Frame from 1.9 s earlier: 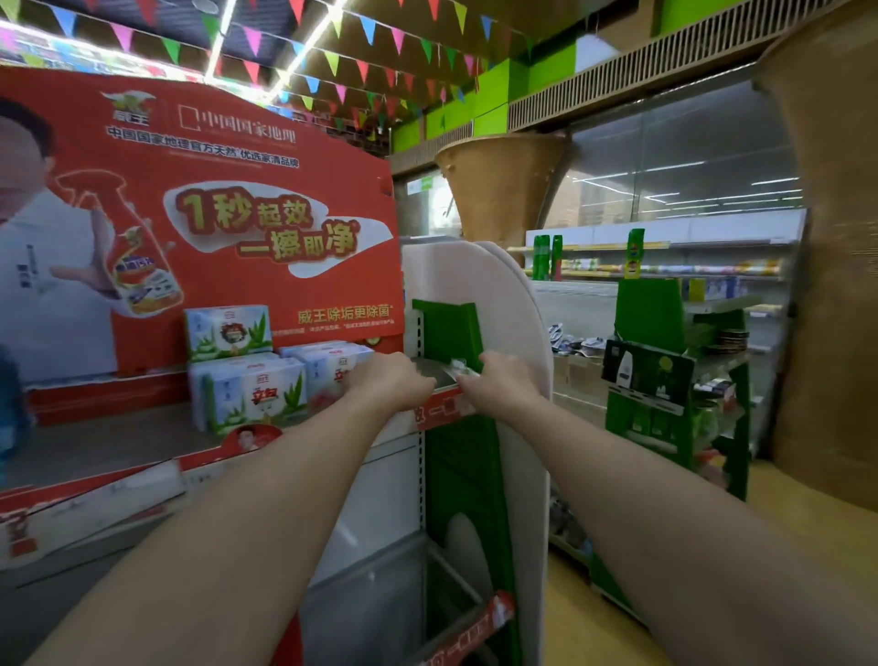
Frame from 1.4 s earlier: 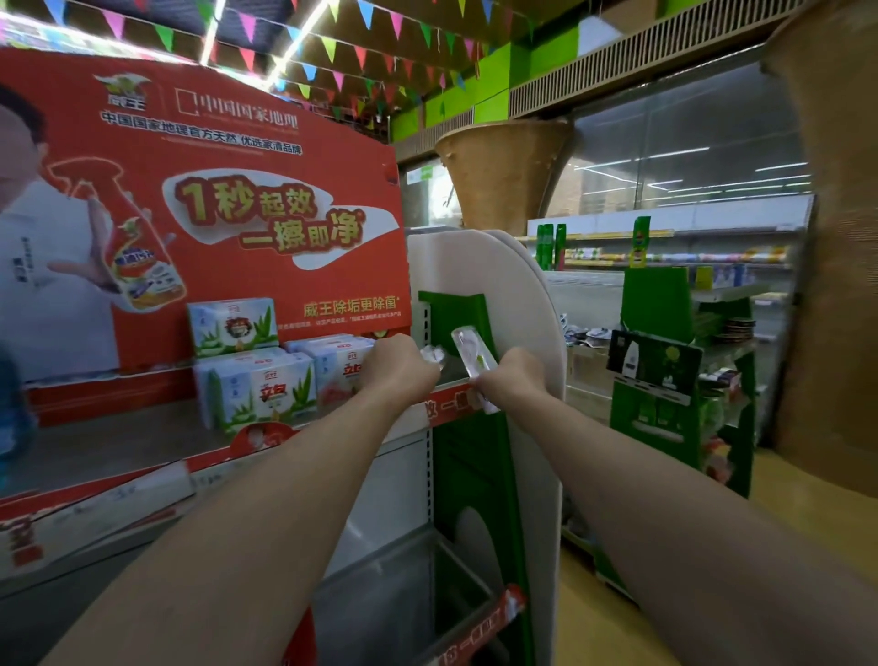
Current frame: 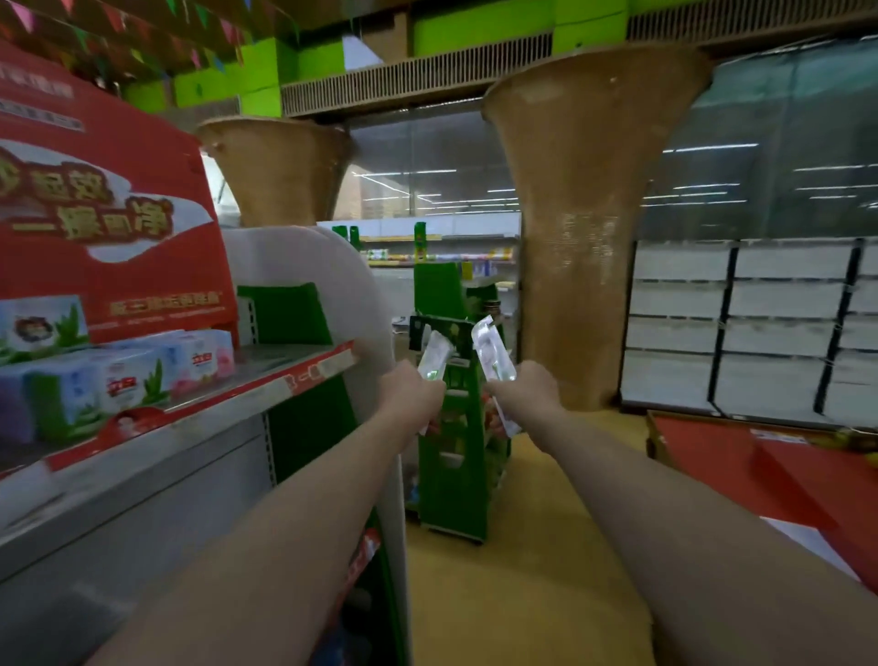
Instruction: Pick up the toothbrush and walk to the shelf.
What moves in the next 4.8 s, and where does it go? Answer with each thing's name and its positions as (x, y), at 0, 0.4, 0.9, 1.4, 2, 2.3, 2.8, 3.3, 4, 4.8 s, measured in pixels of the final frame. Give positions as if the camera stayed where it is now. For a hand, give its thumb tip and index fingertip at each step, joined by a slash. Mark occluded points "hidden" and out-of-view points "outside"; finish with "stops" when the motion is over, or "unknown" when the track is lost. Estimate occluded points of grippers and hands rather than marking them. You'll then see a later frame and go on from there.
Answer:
clear pack with green-and-white toothbrush: (497, 371) (538, 370) (563, 359) (559, 350) (517, 319) (500, 319) (464, 303) (399, 308) (321, 307) (283, 299)
clear pack with green-and-white toothbrush: (432, 368) (473, 366) (507, 351) (515, 338) (485, 315) (472, 316) (438, 303) (376, 307) (298, 305) (263, 295)
left hand: (437, 388)/(422, 382) (480, 381)/(463, 375) (511, 366)/(496, 356) (517, 351)/(504, 344) (487, 324)/(478, 320) (475, 324)/(465, 322) (442, 311)/(433, 309) (380, 316)/(374, 315) (302, 312)/(295, 310) (268, 300)/(260, 299)
right hand: (495, 385)/(504, 386) (534, 381)/(542, 382) (562, 368)/(568, 369) (556, 357)/(563, 358) (514, 325)/(521, 323) (500, 323)/(503, 324) (465, 308)/(467, 309) (401, 315)/(402, 316) (322, 314)/(325, 314) (285, 303)/(287, 303)

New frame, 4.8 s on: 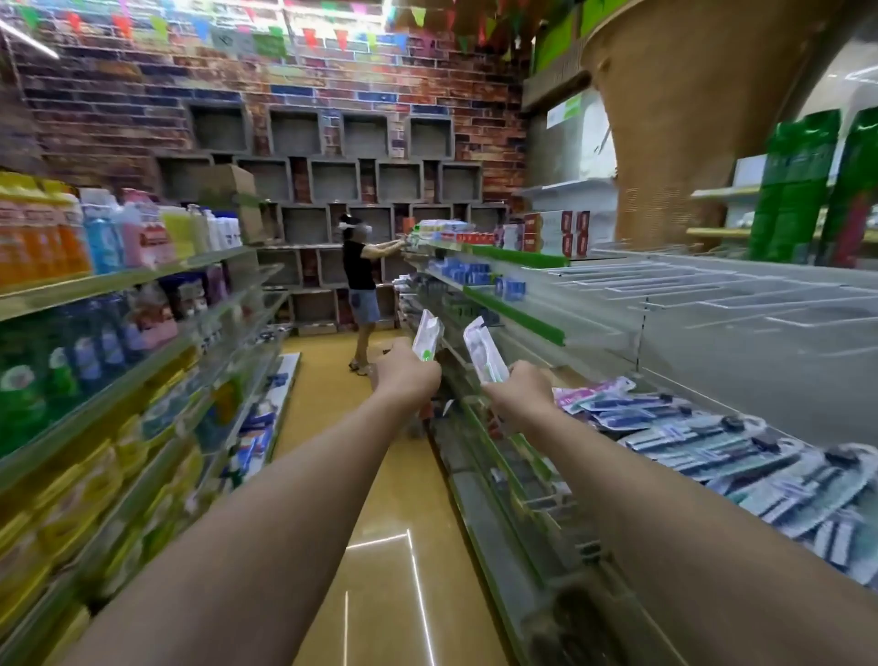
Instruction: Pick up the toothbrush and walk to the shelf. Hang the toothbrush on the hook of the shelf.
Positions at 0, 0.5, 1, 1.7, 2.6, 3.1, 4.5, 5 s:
clear pack with green-and-white toothbrush: (488, 368) (491, 334) (513, 330) (596, 375) (683, 419) (667, 394) (757, 388) (752, 392)
clear pack with green-and-white toothbrush: (425, 346) (445, 319) (474, 311) (544, 339) (629, 381) (635, 375) (692, 370) (683, 369)
left hand: (434, 368)/(415, 358) (444, 331)/(433, 329) (470, 322)/(468, 321) (540, 354)/(534, 353) (602, 402)/(610, 400) (605, 394)/(613, 396) (668, 391)/(669, 386) (652, 390)/(657, 388)
right hand: (488, 388)/(498, 385) (486, 348)/(492, 347) (497, 332)/(510, 340) (576, 380)/(592, 387) (662, 436)/(673, 448) (650, 419)/(652, 422) (729, 414)/(740, 423) (734, 436)/(757, 448)

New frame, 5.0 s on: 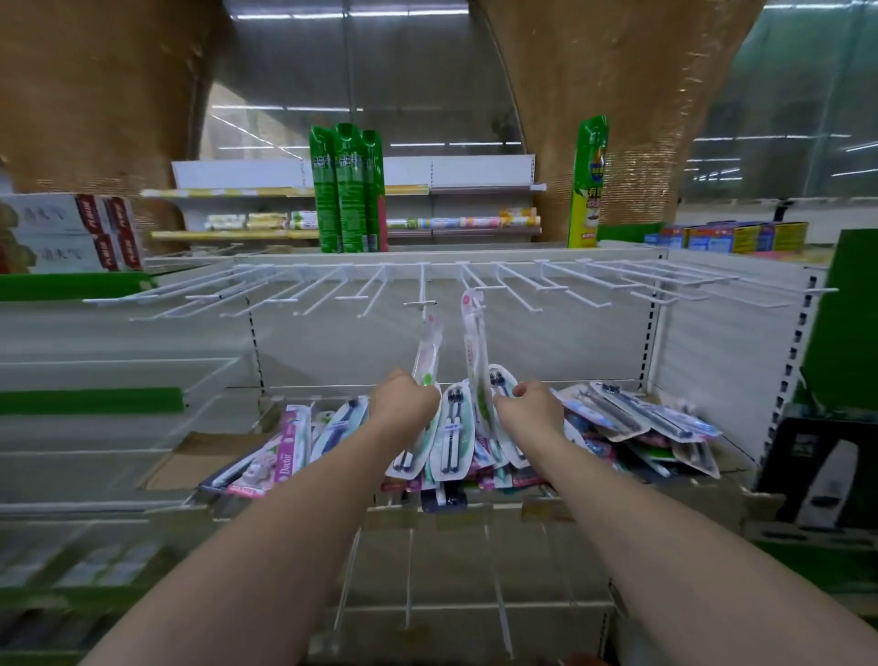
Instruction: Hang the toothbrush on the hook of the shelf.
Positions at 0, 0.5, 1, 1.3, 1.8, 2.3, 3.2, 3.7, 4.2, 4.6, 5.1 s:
clear pack with green-and-white toothbrush: (427, 361) (424, 387) (457, 369) (466, 364) (471, 356) (471, 352) (468, 358) stops
left hand: (421, 395)/(415, 391) (419, 426)/(415, 414) (457, 404)/(450, 395) (461, 412)/(462, 393) (475, 404)/(469, 388) (485, 390)/(469, 378) (452, 429)/(439, 431) (467, 440)/(447, 430) (461, 436)/(446, 428) (456, 432)/(446, 427) (479, 458)/(454, 437)
right hand: (498, 397)/(508, 397) (507, 437)/(517, 450) (525, 426)/(541, 438) (526, 416)/(542, 427) (522, 401)/(528, 409) (519, 394)/(522, 400) (506, 420)/(528, 411) (504, 424)/(528, 410) (510, 422)/(524, 425) stops

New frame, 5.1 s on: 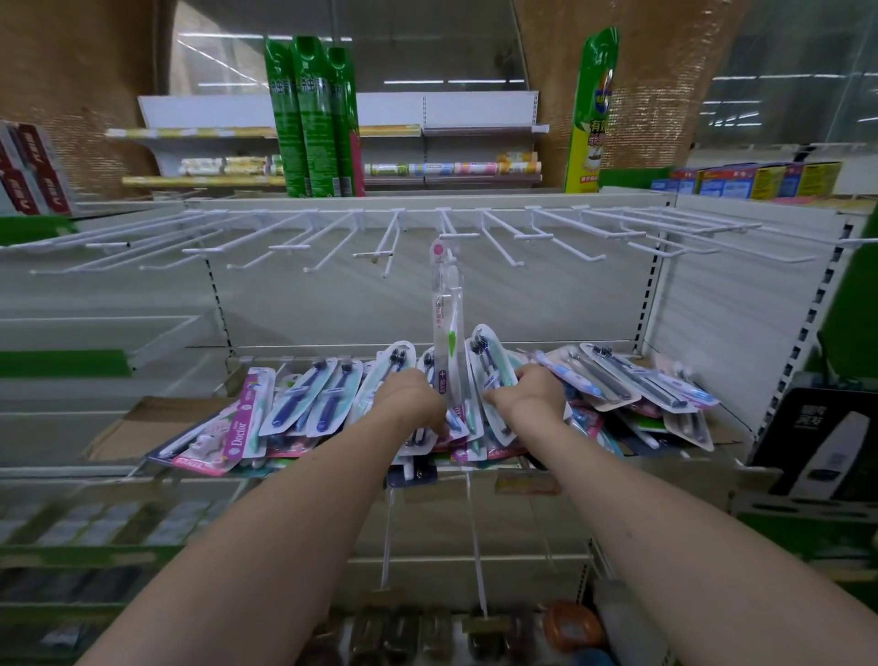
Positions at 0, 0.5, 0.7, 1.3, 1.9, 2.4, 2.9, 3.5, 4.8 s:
oval twin pack of dark toothbrushes: (427, 405) (423, 392) (422, 392) (400, 398) (361, 405) (297, 396) (293, 393) (247, 390) (249, 349)
oval twin pack of dark toothbrushes: (491, 380) (488, 390) (488, 395) (486, 413) (472, 435) (405, 430) (399, 418) (320, 396) (330, 330)
left hand: (451, 429)/(423, 407) (445, 434)/(424, 412) (441, 434)/(418, 413) (399, 412)/(396, 416) (363, 425)/(341, 404) (306, 440)/(285, 414) (312, 442)/(292, 412) (272, 442)/(254, 415) (269, 396)/(259, 362)
right hand: (487, 390)/(499, 393) (481, 398)/(497, 400) (483, 403)/(499, 402) (495, 428)/(516, 423) (480, 450)/(501, 450) (415, 445)/(443, 432) (407, 443)/(430, 423) (346, 423)/(366, 406) (353, 344)/(363, 349)

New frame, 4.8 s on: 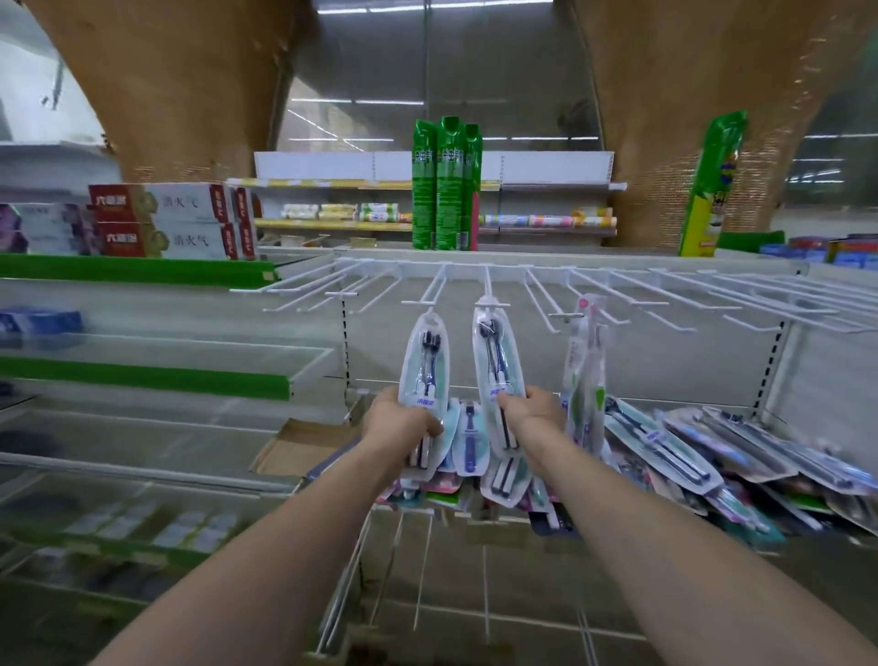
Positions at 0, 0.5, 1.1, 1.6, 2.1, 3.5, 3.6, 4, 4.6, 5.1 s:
oval twin pack of dark toothbrushes: (425, 389) (444, 401) (459, 422) (465, 409) (481, 399) (484, 373) stops
oval pack with blue toothbrush: (434, 427) (434, 427) (434, 427) (434, 427) (434, 427) (434, 427) (434, 427) (434, 427) (434, 427) (441, 408)
left hand: (439, 433)/(427, 400) (455, 450)/(442, 411) (470, 480)/(468, 437) (478, 460)/(471, 424) (493, 453)/(481, 417) (476, 381)/(460, 394) (465, 383)/(455, 399) (407, 421)/(411, 426) (389, 429)/(381, 434) (390, 432)/(377, 435)
right hand: (502, 390)/(506, 395) (499, 389)/(506, 406) (520, 417)/(531, 421) (530, 420)/(539, 431) (530, 411)/(538, 419) (531, 427)/(528, 431) (532, 431)/(526, 434) (505, 453)/(502, 456) (425, 430)/(429, 432) (422, 438)/(431, 425)

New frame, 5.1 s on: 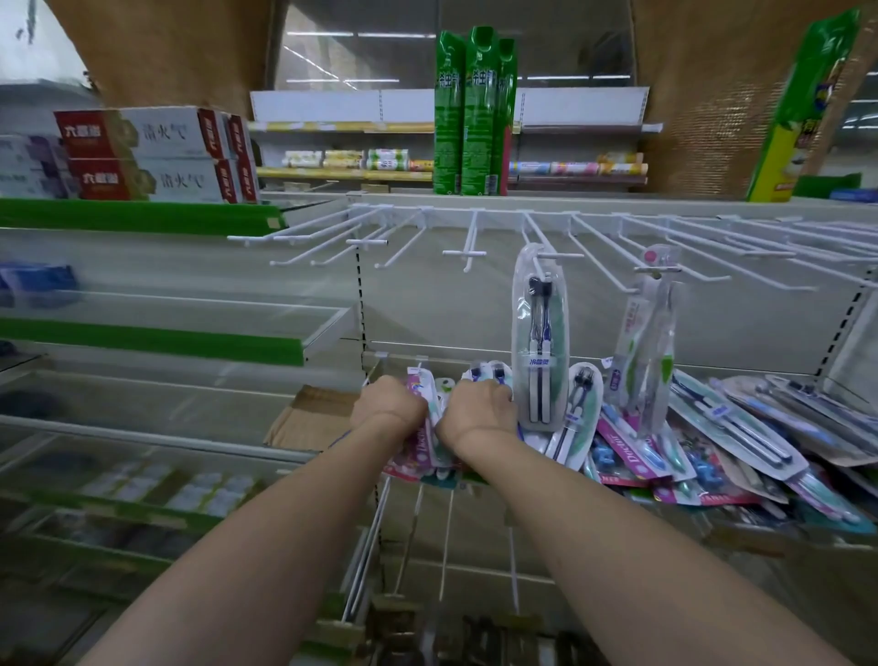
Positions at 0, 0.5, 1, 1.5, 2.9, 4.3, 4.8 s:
pink toothbrush pack: (424, 415) (426, 400) (413, 391) (448, 400) (456, 365) (459, 336) (458, 328)
oval pack with blue toothbrush: (473, 376) (470, 383) (479, 382) (510, 407) (518, 375) (550, 397) (553, 393)
left hand: (417, 403)/(402, 406) (415, 388)/(418, 393) (404, 395)/(419, 389) (435, 405)/(450, 397) (438, 372)/(453, 368) (458, 377)/(455, 365) (464, 376)/(466, 364)
right hand: (455, 411)/(463, 397) (466, 402)/(481, 381) (477, 393)/(490, 383) (502, 423)/(514, 409) (519, 389)/(533, 380) (563, 455)/(581, 441) (546, 460)/(565, 436)

